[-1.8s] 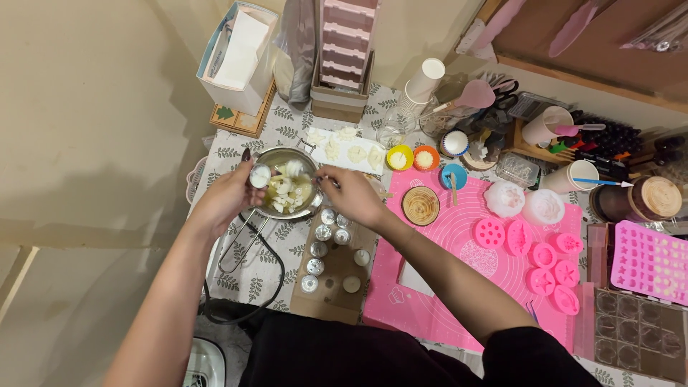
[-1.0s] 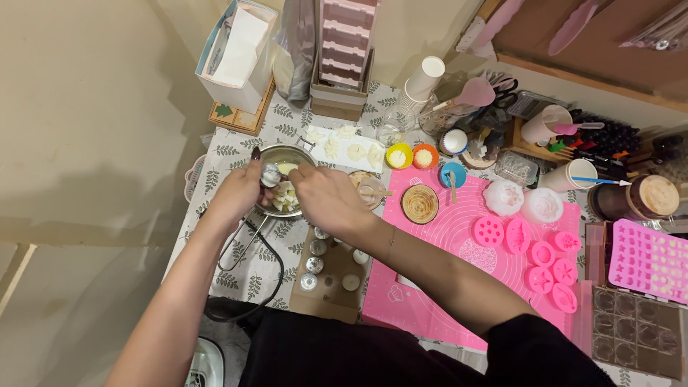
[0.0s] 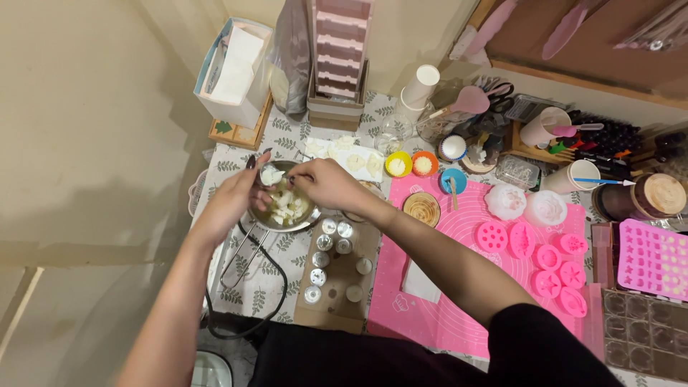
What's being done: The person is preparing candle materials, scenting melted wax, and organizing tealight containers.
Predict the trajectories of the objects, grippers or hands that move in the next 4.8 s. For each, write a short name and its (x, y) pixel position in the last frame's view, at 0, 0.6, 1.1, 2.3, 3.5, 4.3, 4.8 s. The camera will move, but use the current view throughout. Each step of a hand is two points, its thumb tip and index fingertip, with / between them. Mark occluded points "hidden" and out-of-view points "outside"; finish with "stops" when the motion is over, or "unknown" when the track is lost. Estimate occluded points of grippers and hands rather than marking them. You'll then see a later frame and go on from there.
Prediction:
aluminium tealight cup: (270, 174) (271, 168) (249, 174) (260, 179) (268, 190) (250, 186) (260, 188)
metal spoon: (284, 176) (285, 171) (295, 177) (277, 180) (280, 191) (270, 181) (273, 188)
left hand: (251, 167)/(268, 157) (261, 160)/(273, 171) (232, 163)/(264, 167) (236, 162)/(276, 177) (256, 168)/(290, 179) (234, 168)/(259, 186) (248, 169)/(270, 191)
right hand: (297, 180)/(288, 178) (299, 178)/(292, 174) (313, 188)/(306, 179) (291, 194)/(289, 191) (293, 195)/(290, 196) (296, 191)/(289, 180) (290, 200)/(290, 195)

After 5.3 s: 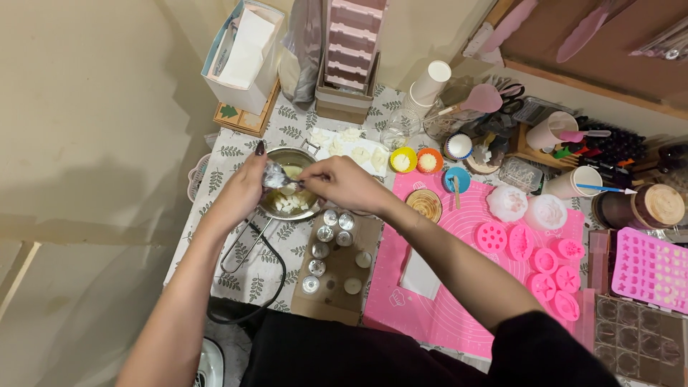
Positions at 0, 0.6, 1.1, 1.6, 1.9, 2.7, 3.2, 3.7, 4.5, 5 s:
aluminium tealight cup: (273, 175) (255, 174) (274, 179) (284, 175) (256, 167) (335, 265) (341, 254) stops
metal spoon: (292, 181) (309, 178) (290, 176) (292, 170) (308, 179) (393, 208) (409, 232) (355, 232) (283, 205) (279, 195)
wooden stir stick: (385, 202) (385, 202) (385, 202) (385, 202) (385, 202) (385, 202) (385, 202) (385, 202) (372, 203) (305, 199)
left hand: (259, 154)/(269, 159) (238, 154)/(265, 169) (265, 156)/(287, 183) (273, 154)/(273, 180) (236, 146)/(268, 170) (337, 273)/(334, 258) (344, 262)/(330, 239) (347, 248)/(354, 238) (279, 226)/(293, 225) (273, 211)/(286, 213)
right hand: (309, 184)/(300, 182) (324, 189)/(321, 180) (315, 187)/(303, 173) (312, 181)/(311, 176) (324, 186)/(322, 178) (405, 221)/(395, 214) (423, 242)/(412, 241) (362, 248)/(363, 230) (375, 192)/(376, 188) (325, 211)/(323, 203)

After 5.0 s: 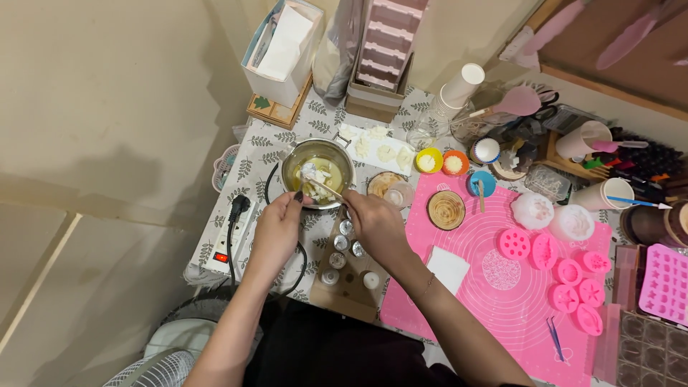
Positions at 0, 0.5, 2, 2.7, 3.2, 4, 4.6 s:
right hand: (348, 203)/(347, 195) (352, 209)/(346, 193) (340, 217)/(340, 208) (345, 206)/(349, 204) (344, 210)/(342, 209) (346, 207)/(347, 202) (339, 205)/(340, 198)

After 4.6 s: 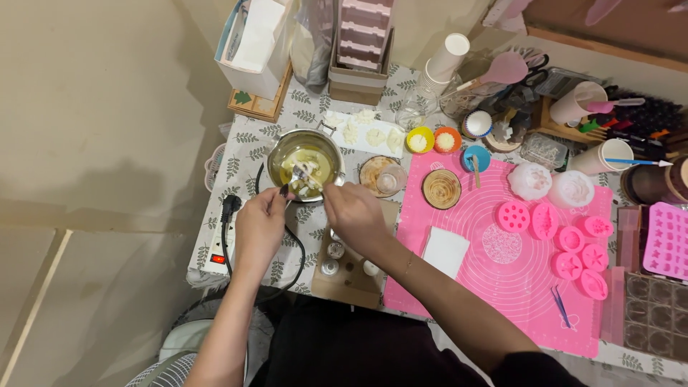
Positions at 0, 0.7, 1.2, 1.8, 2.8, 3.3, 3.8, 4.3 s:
wooden stir stick: (315, 183) (325, 174) (320, 168) (320, 168) (325, 184) (329, 176) (312, 183) (322, 173)
left hand: (279, 194)/(289, 196) (288, 195)/(301, 199) (284, 198)/(296, 199) (287, 194)/(289, 187) (281, 186)/(283, 183) (280, 188)/(279, 182) stops
right hand: (328, 195)/(328, 188) (336, 195)/(338, 188) (331, 191)/(332, 181) (335, 184)/(329, 191) (343, 197)/(335, 208) (347, 185)/(349, 181) (329, 199)/(332, 198) (335, 190)/(337, 189)

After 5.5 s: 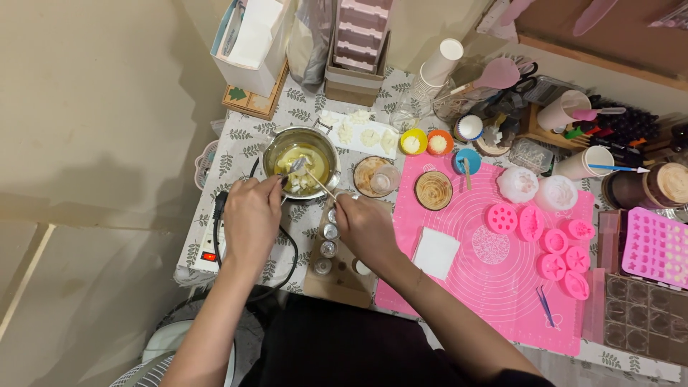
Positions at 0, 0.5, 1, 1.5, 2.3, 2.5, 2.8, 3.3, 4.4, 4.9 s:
metal spoon: (289, 172) (374, 192) hidden hidden (337, 258) (343, 253) (340, 247) (351, 253) (401, 174) (335, 227)
wooden stir stick: (320, 185) (438, 200) (436, 203) (405, 183) (386, 191) stops
white tealight candle in tin: hidden (381, 247) (381, 247) (381, 247) (381, 247) (381, 247) (381, 247) (381, 245) (298, 205) (311, 200)
left hand: (277, 185)/(275, 181) (360, 206)/(360, 209) (367, 187)/(364, 182) (383, 186)/(367, 178) (333, 257)/(332, 257) (341, 254)/(340, 266) (337, 254)/(336, 249) (347, 254)/(355, 250) (279, 210)/(292, 186) (290, 207)/(309, 188)
right hand: (337, 205)/(339, 201) (445, 220)/(441, 224) (445, 219)/(443, 217) (419, 191)/(418, 193) (415, 231)/(413, 233) (396, 253)/(405, 279) (385, 264)/(387, 238) (381, 257)/(383, 231) (424, 192)/(407, 197) (372, 259)/(352, 235)

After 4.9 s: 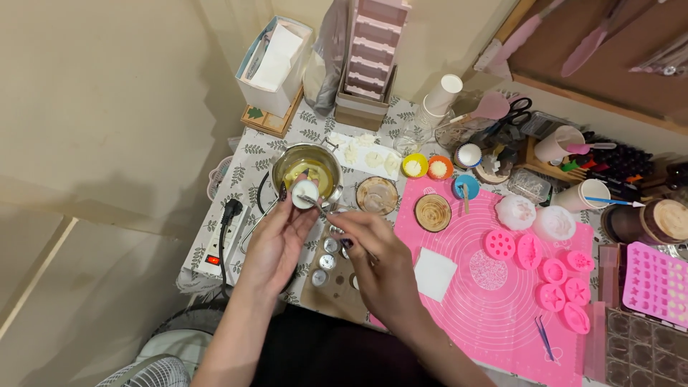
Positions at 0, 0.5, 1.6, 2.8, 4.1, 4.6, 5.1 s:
metal spoon: (320, 210) (324, 206) (335, 207) (327, 197) (326, 204) stops
white tealight candle in tin: (304, 195) (309, 187) (325, 188) (313, 184) (309, 192) stops
left hand: (284, 198)/(303, 185) (293, 195)/(305, 179) (308, 194)/(321, 177) (302, 184)/(311, 170) (298, 185)/(315, 176) (298, 187)/(312, 192) (299, 181)/(318, 186)
right hand: (351, 241)/(335, 218) (342, 240)/(332, 220) (347, 239)/(341, 220) (342, 234)/(340, 209) (345, 221)/(337, 207) (345, 218)/(336, 205) (339, 211)/(329, 202)

